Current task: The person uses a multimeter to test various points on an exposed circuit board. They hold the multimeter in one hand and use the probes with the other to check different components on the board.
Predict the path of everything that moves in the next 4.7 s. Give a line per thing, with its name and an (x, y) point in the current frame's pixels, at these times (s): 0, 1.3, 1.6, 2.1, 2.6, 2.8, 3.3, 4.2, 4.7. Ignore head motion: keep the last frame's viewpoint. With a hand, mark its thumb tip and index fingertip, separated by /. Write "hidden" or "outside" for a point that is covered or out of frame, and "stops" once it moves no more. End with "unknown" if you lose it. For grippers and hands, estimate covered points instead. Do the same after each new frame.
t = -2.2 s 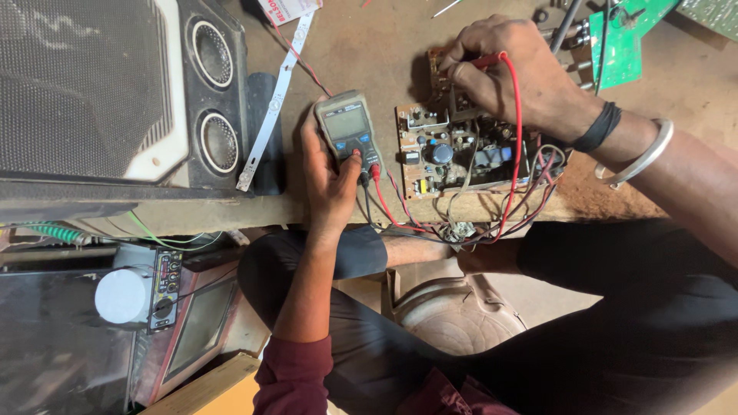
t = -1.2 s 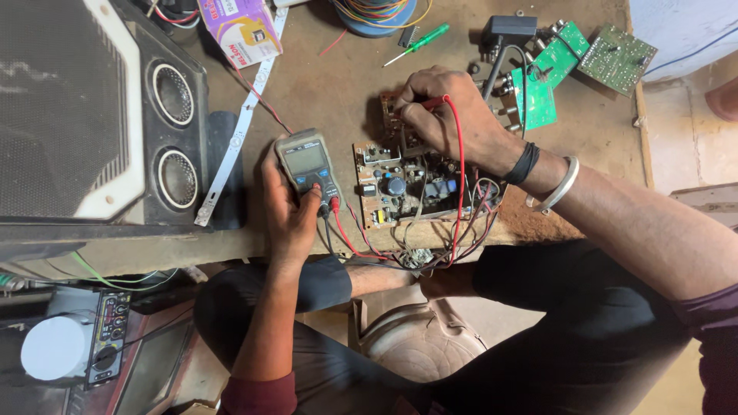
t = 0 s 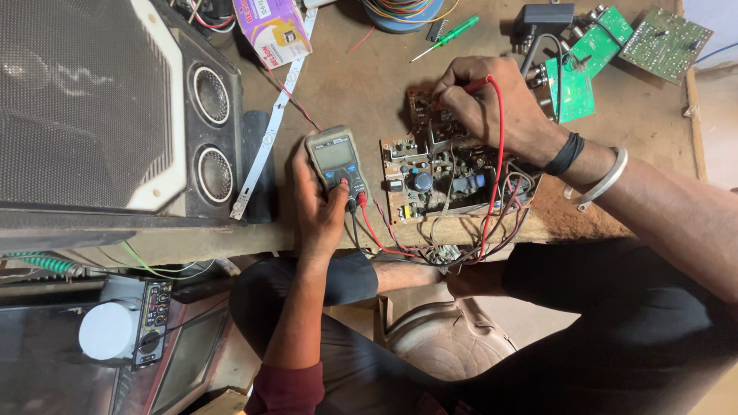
red multimeter test probe: (467, 89) (462, 95) (462, 94) (462, 94) (458, 92) (460, 122) (466, 137) (464, 132) (465, 114)
left hand: (343, 182)/(313, 138) (343, 183)/(314, 139) (344, 183)/(315, 138) (343, 182)/(314, 136) (341, 176)/(316, 131) (340, 175)/(316, 132) (344, 168)/(322, 130) (345, 180)/(332, 141) (348, 171)/(334, 135)
right hand: (450, 88)/(446, 96) (447, 99)/(444, 97) (445, 99)/(444, 97) (445, 98)/(444, 96) (434, 103)/(430, 99) (435, 132)/(428, 118) (441, 142)/(438, 120) (436, 135)/(434, 116) (435, 124)/(432, 111)

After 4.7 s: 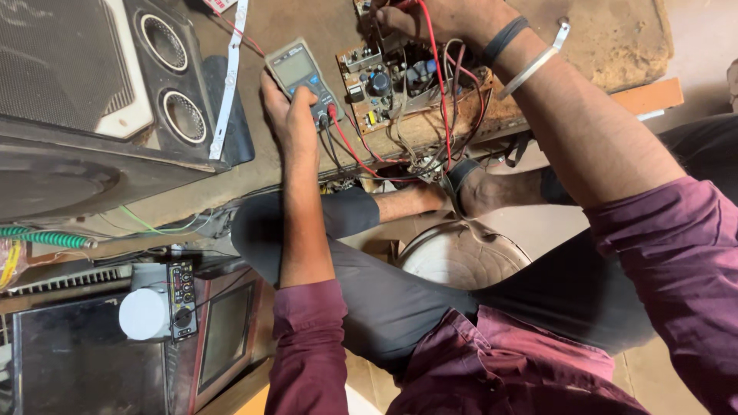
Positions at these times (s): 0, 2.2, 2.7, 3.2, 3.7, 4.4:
grey digital multimeter: (302, 83) (280, 79) (299, 90) (291, 96) stops
red multimeter test probe: (401, 5) hidden hidden hidden (406, 120) (349, 19)
left hand: (307, 97)/(286, 64) (295, 100)/(257, 59) (303, 106)/(286, 84) (296, 108)/(280, 83) (302, 106)/(289, 81) (301, 106)/(280, 76)

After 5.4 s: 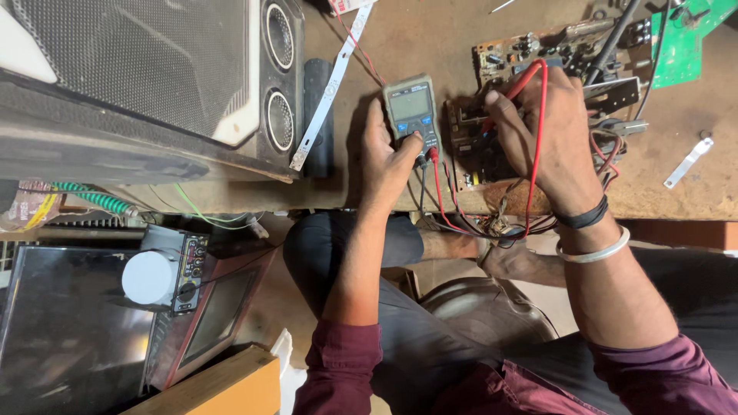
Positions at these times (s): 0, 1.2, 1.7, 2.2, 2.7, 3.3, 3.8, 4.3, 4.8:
red multimeter test probe: (511, 92) (515, 81) (552, 70) (527, 66) (511, 74) (503, 77) (500, 76) (510, 75) (510, 75)
right hand: (489, 99)/(512, 112) (490, 95)/(509, 97) (525, 66)/(524, 66) (519, 64)/(518, 41) (505, 81)/(502, 62) (503, 82)/(500, 73) (499, 83)/(498, 74) (507, 77)/(505, 62) (503, 81)/(505, 62)

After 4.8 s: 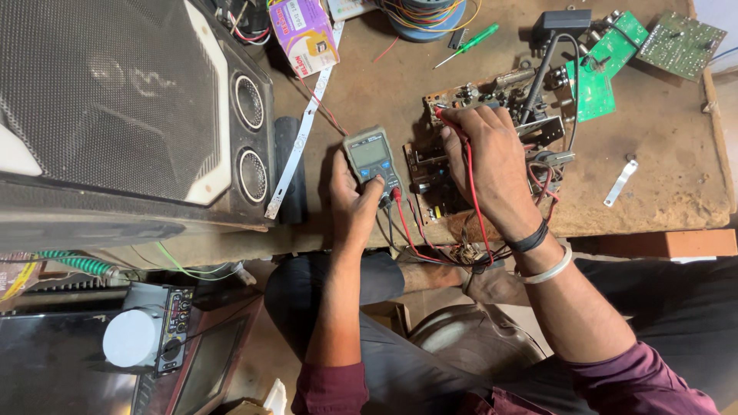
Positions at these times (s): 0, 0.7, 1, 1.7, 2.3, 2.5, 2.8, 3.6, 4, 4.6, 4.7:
red multimeter test probe: (452, 126) (657, 174) (631, 181) (614, 196) (611, 197) (611, 198) (616, 200) (608, 198) (605, 204) (605, 198) (610, 198)
left hand: (378, 175)/(365, 142) (382, 173)/(375, 145) (382, 173)/(377, 141) (385, 174)/(376, 139) (387, 172)/(381, 141) (386, 173)/(382, 142) (383, 172)/(376, 142) (382, 176)/(374, 146) (379, 178)/(371, 149) (382, 177)/(374, 149) (383, 177)/(377, 150)
right hand: (446, 131)/(446, 116) (649, 186)/(674, 178) (628, 167)/(628, 153) (598, 172)/(602, 164) (591, 170)/(595, 166) (591, 170)/(595, 167) (593, 169)/(597, 165) (589, 174)/(592, 169) (582, 176)/(585, 173) (586, 177)/(594, 155) (588, 178)/(596, 154)

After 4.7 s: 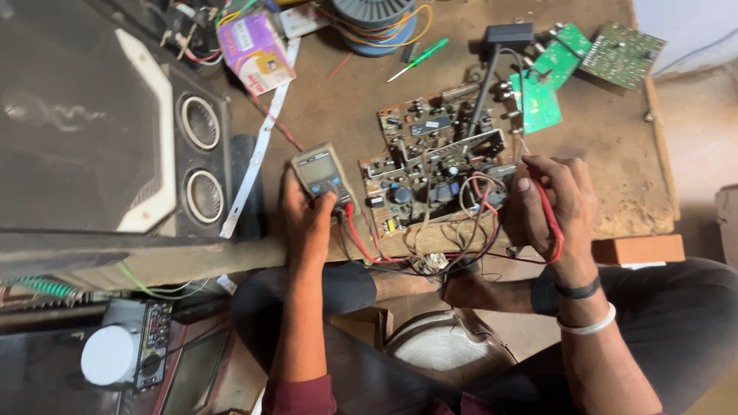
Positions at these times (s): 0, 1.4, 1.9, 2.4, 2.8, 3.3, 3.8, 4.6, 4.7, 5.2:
grey digital multimeter: (322, 180) (294, 172) (301, 173) (308, 173) (311, 178) (319, 183) (315, 185) (315, 182) stops
red multimeter test probe: (543, 201) (549, 204) (542, 207) (545, 215) (533, 197) (541, 203) (535, 212) (527, 208) (528, 206) (533, 204)
left hand: (328, 193)/(320, 166) (299, 171)/(285, 147) unknown
right hand: (522, 182)/(527, 158) (530, 183)/(544, 155) (526, 189)/(537, 158) (519, 182)/(531, 158) (511, 174)/(518, 160) (514, 187)/(523, 174) (511, 185)/(516, 174) (502, 185)/(508, 166) (504, 183)/(509, 166) (508, 182)/(514, 163)

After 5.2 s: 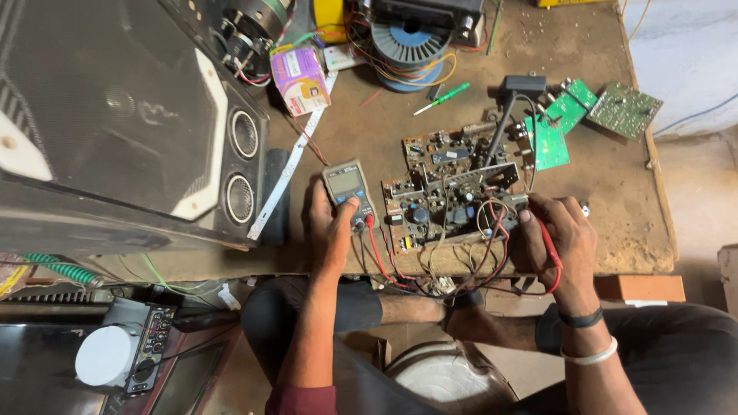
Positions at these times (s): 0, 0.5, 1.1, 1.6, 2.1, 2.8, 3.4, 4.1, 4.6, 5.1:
grey digital multimeter: (348, 193) (352, 195) (350, 206) (311, 209) (335, 205) (278, 204) (345, 201) (340, 201) (348, 202) (351, 199)
left hand: (350, 199)/(345, 177) (341, 191)/(334, 175) (343, 191)/(340, 183) (287, 194)/(312, 173) (301, 197)/(323, 174) (255, 199)/(259, 186) (328, 196)/(334, 184) (332, 194)/(335, 180) (345, 198)/(338, 177) (348, 195)/(344, 179)
right hand: (524, 213)/(530, 197) (543, 210)/(551, 189) (539, 209)/(544, 193) (535, 210)/(541, 196) (535, 211)/(542, 196) (535, 210)/(542, 193) stops

